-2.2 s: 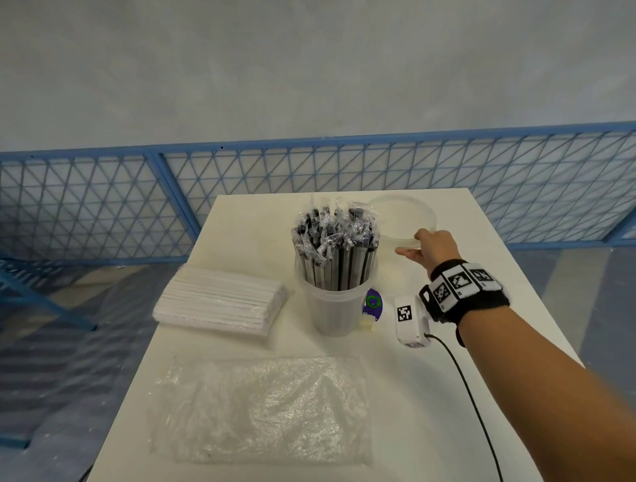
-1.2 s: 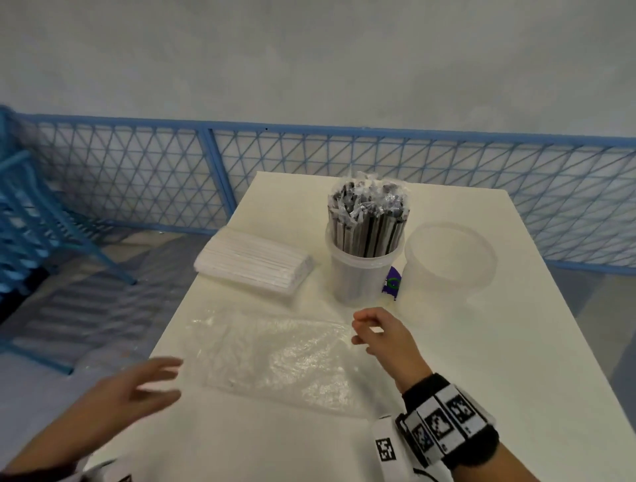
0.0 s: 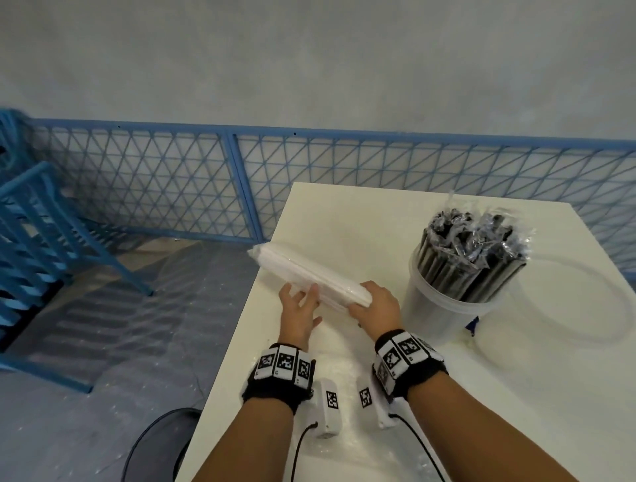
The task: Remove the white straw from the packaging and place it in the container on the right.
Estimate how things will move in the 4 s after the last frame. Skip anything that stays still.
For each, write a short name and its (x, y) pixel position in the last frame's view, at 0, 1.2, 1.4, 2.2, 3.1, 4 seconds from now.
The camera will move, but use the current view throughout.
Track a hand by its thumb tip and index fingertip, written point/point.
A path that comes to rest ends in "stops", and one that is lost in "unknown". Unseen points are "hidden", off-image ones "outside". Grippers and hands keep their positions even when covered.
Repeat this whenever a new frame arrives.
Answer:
clear plastic package of white straws: (311, 277) (369, 334) (398, 327) (459, 360) (454, 372) (460, 373)
left hand: (314, 285)/(292, 283) (384, 355)/(342, 287) (395, 364)/(361, 297) (465, 402)/(415, 333) (473, 394)/(438, 322) (478, 401)/(450, 326)
right hand: (348, 304)/(353, 290) (387, 264)/(382, 267) (471, 225)/(472, 228) (497, 334)/(474, 312) (468, 344)/(451, 327) (455, 337)/(448, 322)

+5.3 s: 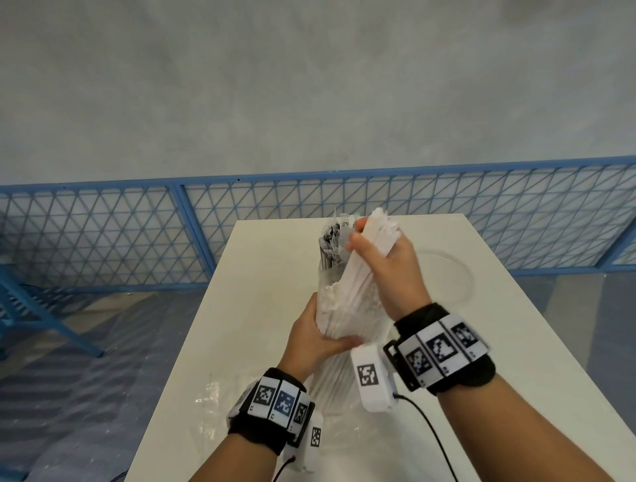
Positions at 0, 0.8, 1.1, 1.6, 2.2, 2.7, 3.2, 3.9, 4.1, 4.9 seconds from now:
bunch of white straws: (362, 273) (379, 245) (381, 229) (409, 220) (469, 243) (581, 173) (452, 271) (465, 274) stops
left hand: (366, 342)/(343, 295) (365, 338)/(341, 292) (361, 339)/(341, 297) (360, 332)/(343, 287) (349, 329)/(326, 290) (353, 330)/(326, 291) (355, 327)/(324, 288) (363, 344)/(330, 286) (360, 335)/(328, 287) (355, 333)/(337, 292)
right hand: (351, 234)/(354, 225) (344, 245)/(351, 227) (339, 249)/(345, 237) (347, 255)/(354, 241) (439, 224)/(444, 225) (493, 183)/(511, 179) (426, 236)/(443, 221) (370, 294)/(369, 268) (374, 284)/(367, 281) (376, 294)/(384, 295)

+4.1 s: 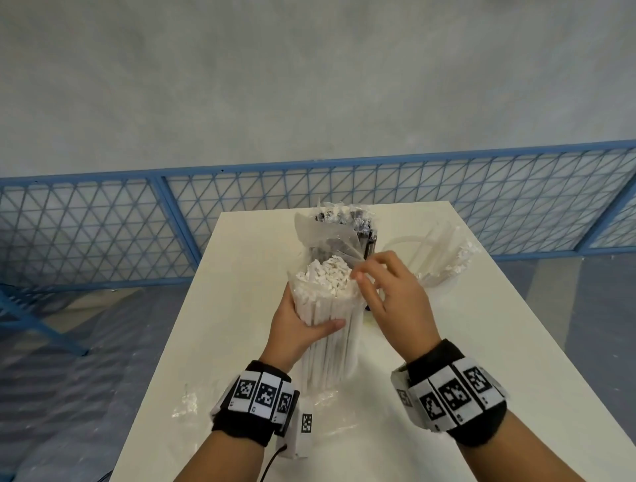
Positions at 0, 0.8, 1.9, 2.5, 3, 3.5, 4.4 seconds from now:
bunch of white straws: hidden hidden (355, 299) (386, 274) (390, 279) (436, 246) (460, 221)
left hand: (345, 324)/(313, 277) (341, 323)/(322, 282) (342, 322)/(322, 273) (342, 324)/(327, 279) (343, 325)/(329, 278) (339, 317)/(324, 276) (337, 311)/(318, 274)
right hand: (357, 273)/(351, 270) (361, 283)/(369, 284) (340, 286)/(348, 269) (380, 227)/(391, 221) (365, 256)/(374, 250) (416, 219)/(424, 217) (431, 202)/(441, 196)

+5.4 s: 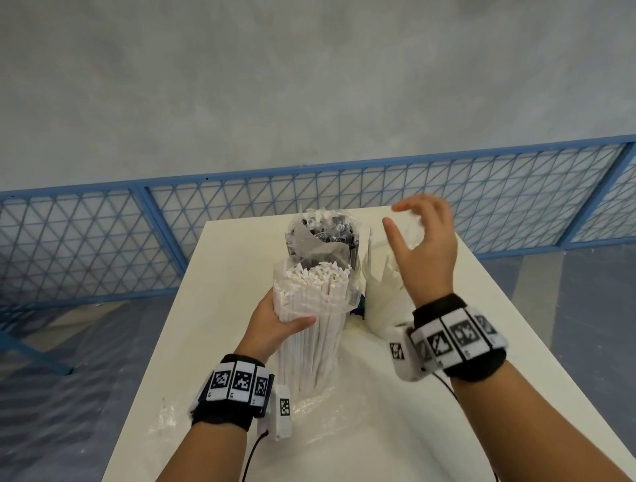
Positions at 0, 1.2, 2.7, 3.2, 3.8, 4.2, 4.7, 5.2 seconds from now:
bunch of white straws: hidden (336, 288) (379, 238) (422, 243) (507, 179) (470, 179) (408, 230) (410, 254)
left hand: (320, 321)/(302, 284) (317, 324)/(304, 284) (314, 326)/(300, 290) (311, 322)/(296, 291) (306, 319)/(293, 292) (310, 321)/(296, 293) stops
right hand: (383, 223)/(392, 211) (337, 247)/(341, 233) (351, 232)/(358, 228) (416, 216)/(420, 217) (484, 155)/(500, 157) (437, 165)/(450, 165) (389, 221)/(409, 206) (381, 260)/(422, 227)

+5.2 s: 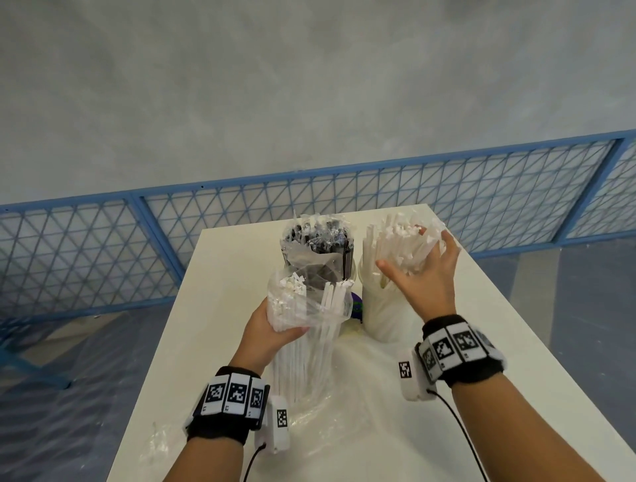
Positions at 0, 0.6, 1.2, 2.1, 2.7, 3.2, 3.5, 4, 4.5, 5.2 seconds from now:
bunch of white straws: hidden hidden hidden (314, 319) (325, 311) (358, 273) (374, 269) (462, 235) (411, 237) hidden
left hand: (311, 328)/(295, 298) (313, 329)/(298, 297) (312, 328)/(299, 297) (306, 339)/(295, 300) (304, 335)/(299, 307) (305, 329)/(296, 312) (307, 324)/(295, 308) (298, 320)/(292, 304) (310, 323)/(302, 311) (303, 324)/(299, 311)
right hand: (376, 264)/(415, 230) (381, 268)/(391, 249) (387, 225)/(408, 189) (301, 324)/(304, 288) (301, 304)/(307, 290) (370, 226)/(367, 233) (366, 245)/(373, 241) (466, 202)/(472, 208) (391, 224)/(407, 213) (358, 268)/(354, 265)

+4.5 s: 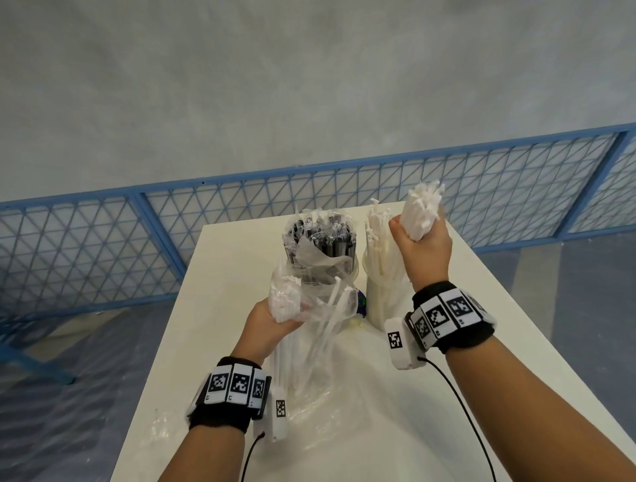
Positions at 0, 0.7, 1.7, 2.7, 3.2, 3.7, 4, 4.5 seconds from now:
clear plastic package of white straws: (307, 331) (305, 331) (310, 330) (326, 318) (320, 314) (319, 305) (310, 299) (275, 280)
bunch of white straws: (287, 323) (286, 324) (305, 318) (366, 270) (473, 222) (418, 219) (395, 240) hidden
left hand: (313, 318)/(305, 305) (306, 318)/(301, 306) (321, 339)/(315, 303) (344, 335)/(335, 301) (325, 333)/(321, 315) (332, 329)/(324, 305) (323, 323)/(314, 298) (300, 302)/(285, 286)
right hand: (394, 217)/(410, 207) (361, 262)/(357, 259) (290, 325)/(304, 287) (329, 273)/(338, 263) (460, 197)/(469, 204) (392, 218)/(405, 208) (377, 243)/(397, 228) (369, 248)/(415, 210)

